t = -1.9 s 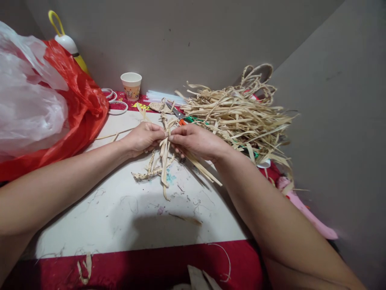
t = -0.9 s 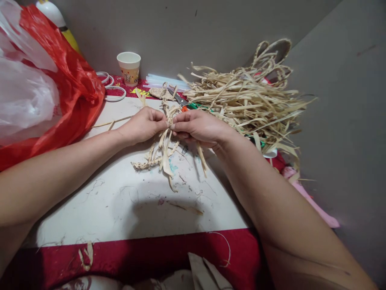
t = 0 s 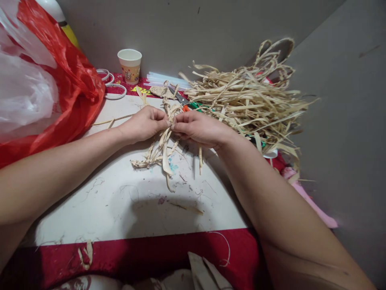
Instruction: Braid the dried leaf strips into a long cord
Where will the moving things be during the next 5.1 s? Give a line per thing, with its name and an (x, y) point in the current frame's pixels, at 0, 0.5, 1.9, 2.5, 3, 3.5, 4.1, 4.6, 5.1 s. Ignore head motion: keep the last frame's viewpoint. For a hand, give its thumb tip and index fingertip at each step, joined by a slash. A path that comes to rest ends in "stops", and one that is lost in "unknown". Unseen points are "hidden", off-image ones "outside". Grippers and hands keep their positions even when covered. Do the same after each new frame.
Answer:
left hand: (173, 126)/(166, 132) (172, 125)/(167, 131) (172, 123)/(165, 127) (171, 122)/(163, 124) (170, 120)/(164, 122) (170, 121)/(167, 125) (170, 121)/(164, 125) (170, 123)/(162, 124) (172, 124)/(161, 125)
right hand: (169, 131)/(178, 132) (168, 129)/(177, 129) (171, 128)/(176, 128) (170, 126)/(183, 126) (168, 128)/(176, 129) (171, 122)/(176, 129) (170, 121)/(177, 129) (176, 129)/(173, 126) (174, 127)/(175, 134)

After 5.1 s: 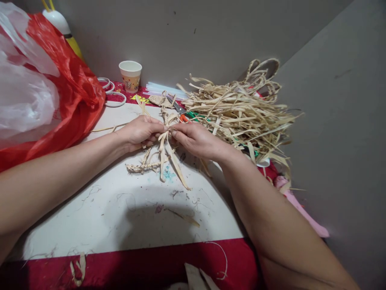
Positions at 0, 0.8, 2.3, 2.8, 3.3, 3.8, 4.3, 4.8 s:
right hand: (173, 135)/(173, 142) (175, 126)/(174, 120) (170, 129)/(176, 130) (171, 133)/(176, 127) (168, 132)/(171, 137) (169, 132)/(174, 139) (171, 131)/(179, 138) (169, 132)/(181, 136)

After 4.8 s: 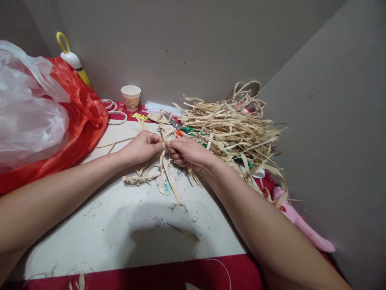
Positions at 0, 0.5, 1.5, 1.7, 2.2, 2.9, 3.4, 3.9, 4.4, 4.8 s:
left hand: (166, 148)/(164, 153) (165, 151)/(167, 159) (172, 153)/(173, 159) (163, 145)/(164, 150) (171, 154)/(166, 152) (169, 150)/(165, 153) unknown
right hand: (166, 148)/(177, 151) (164, 149)/(168, 156) (168, 147)/(178, 150) (169, 145)/(170, 148) (166, 149)/(176, 150) (169, 152)/(174, 158) (171, 153)/(179, 160) (166, 156)/(168, 167) (163, 162)/(166, 168) (167, 138)/(171, 152)

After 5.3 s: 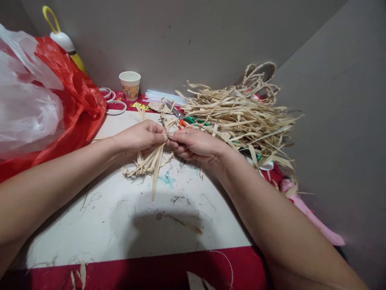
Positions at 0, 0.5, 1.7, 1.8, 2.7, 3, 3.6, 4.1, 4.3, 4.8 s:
partly braided dried leaf cord: (163, 143) (164, 146) (165, 147) (172, 164) (169, 149) stops
left hand: (170, 140)/(167, 146) (162, 144)/(160, 152) unknown
right hand: (167, 136)/(175, 145) (168, 144)/(173, 148) (167, 143)/(170, 146) (168, 142)/(170, 145) (170, 145)/(170, 152) (169, 147)/(169, 155) (177, 142)/(182, 150) (171, 145)/(175, 152) (171, 145)/(171, 149) (172, 146)/(177, 150)

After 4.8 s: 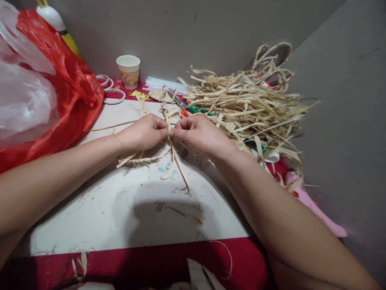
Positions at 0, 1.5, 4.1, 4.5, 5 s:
left hand: (170, 138)/(168, 145) (174, 133)/(166, 136) unknown
right hand: (173, 136)/(178, 140) (167, 126)/(169, 136) (167, 135)/(170, 138) (166, 134)/(169, 138) (168, 140)/(171, 145)

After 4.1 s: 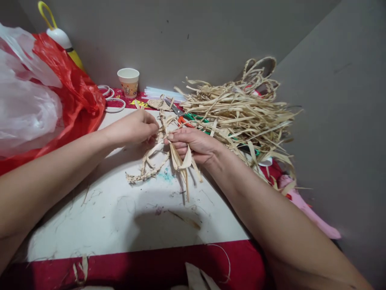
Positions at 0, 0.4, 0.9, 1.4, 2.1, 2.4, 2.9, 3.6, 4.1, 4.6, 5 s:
partly braided dried leaf cord: (167, 145) (167, 145) (166, 145) (168, 146) (163, 146) (162, 146) (165, 144) (167, 144) (167, 144) (168, 132) (168, 129)
right hand: (165, 141)/(168, 144) (164, 141)/(167, 144) (166, 146)/(169, 151) (171, 144)/(180, 151) (166, 150)/(168, 158) (166, 150)/(180, 163) (164, 133)/(175, 143) (168, 140)/(180, 142) (166, 143)/(175, 144) (165, 139)/(181, 143) (165, 142)/(180, 144)

